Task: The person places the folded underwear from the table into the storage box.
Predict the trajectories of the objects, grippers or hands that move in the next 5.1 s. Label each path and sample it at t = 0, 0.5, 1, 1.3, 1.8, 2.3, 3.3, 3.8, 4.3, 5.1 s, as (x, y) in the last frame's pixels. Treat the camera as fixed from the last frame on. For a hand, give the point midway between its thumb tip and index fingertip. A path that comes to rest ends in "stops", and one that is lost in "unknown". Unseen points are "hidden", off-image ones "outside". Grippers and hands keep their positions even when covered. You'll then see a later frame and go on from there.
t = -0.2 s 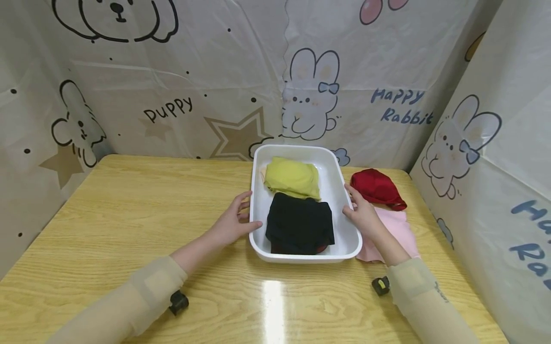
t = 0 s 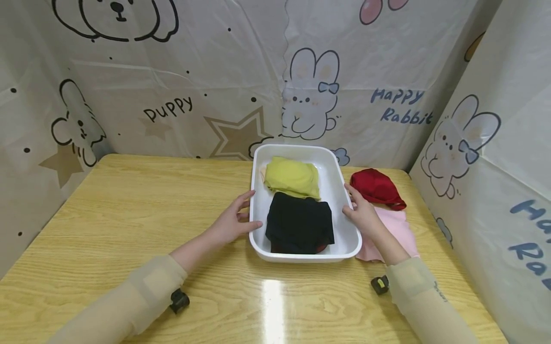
right hand: (342, 194) (342, 193) (347, 194) (355, 194) (372, 196) (388, 198) (394, 215) (388, 217) (385, 217) (389, 212)

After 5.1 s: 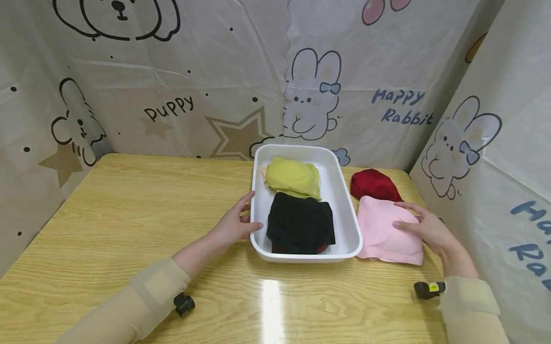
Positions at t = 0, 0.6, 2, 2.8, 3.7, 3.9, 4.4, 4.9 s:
folded pink underwear: (390, 230) (395, 225) (401, 203) (386, 187) (346, 193) (337, 198) (319, 211) (310, 217)
right hand: (390, 213) (395, 206) (402, 185) (390, 168) (353, 175) (344, 178) (324, 189) (313, 196)

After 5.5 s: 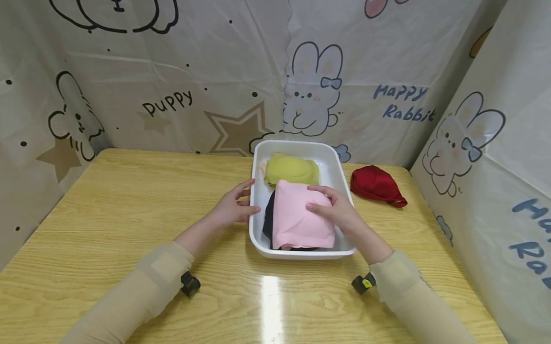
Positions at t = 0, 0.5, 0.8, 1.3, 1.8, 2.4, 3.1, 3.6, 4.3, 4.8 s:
right hand: (306, 196) (304, 197) (305, 199) (308, 197) (311, 190) (326, 176) (358, 153) (375, 147) (382, 153) (386, 162)

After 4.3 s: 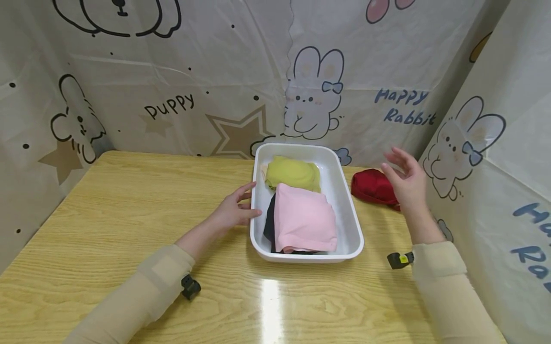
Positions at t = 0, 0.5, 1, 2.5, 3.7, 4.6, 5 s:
right hand: (383, 157) (387, 165) (388, 171) (386, 177) (382, 176) (380, 171) (380, 168)

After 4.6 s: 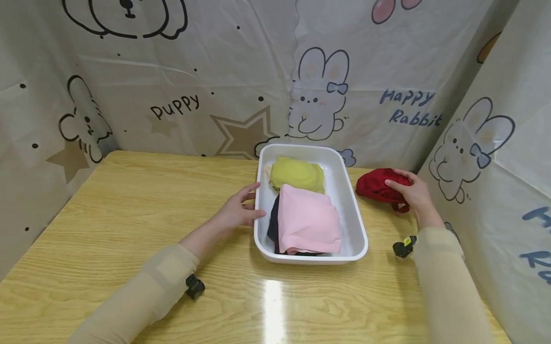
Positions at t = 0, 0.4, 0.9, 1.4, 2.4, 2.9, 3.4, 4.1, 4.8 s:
folded dark red bra: (383, 186) (383, 182) (382, 174) (382, 167) (368, 154) (351, 150) (335, 146) (313, 149) (300, 160)
right hand: (385, 173) (385, 169) (385, 163) (387, 156) (374, 143) (357, 139) (339, 135) (316, 139) (300, 150)

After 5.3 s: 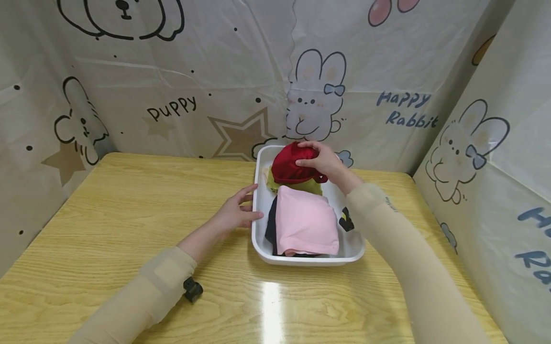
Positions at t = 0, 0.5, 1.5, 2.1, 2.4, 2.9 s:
right hand: (297, 155) (299, 163) (302, 168) (310, 161) (318, 154) (331, 147)

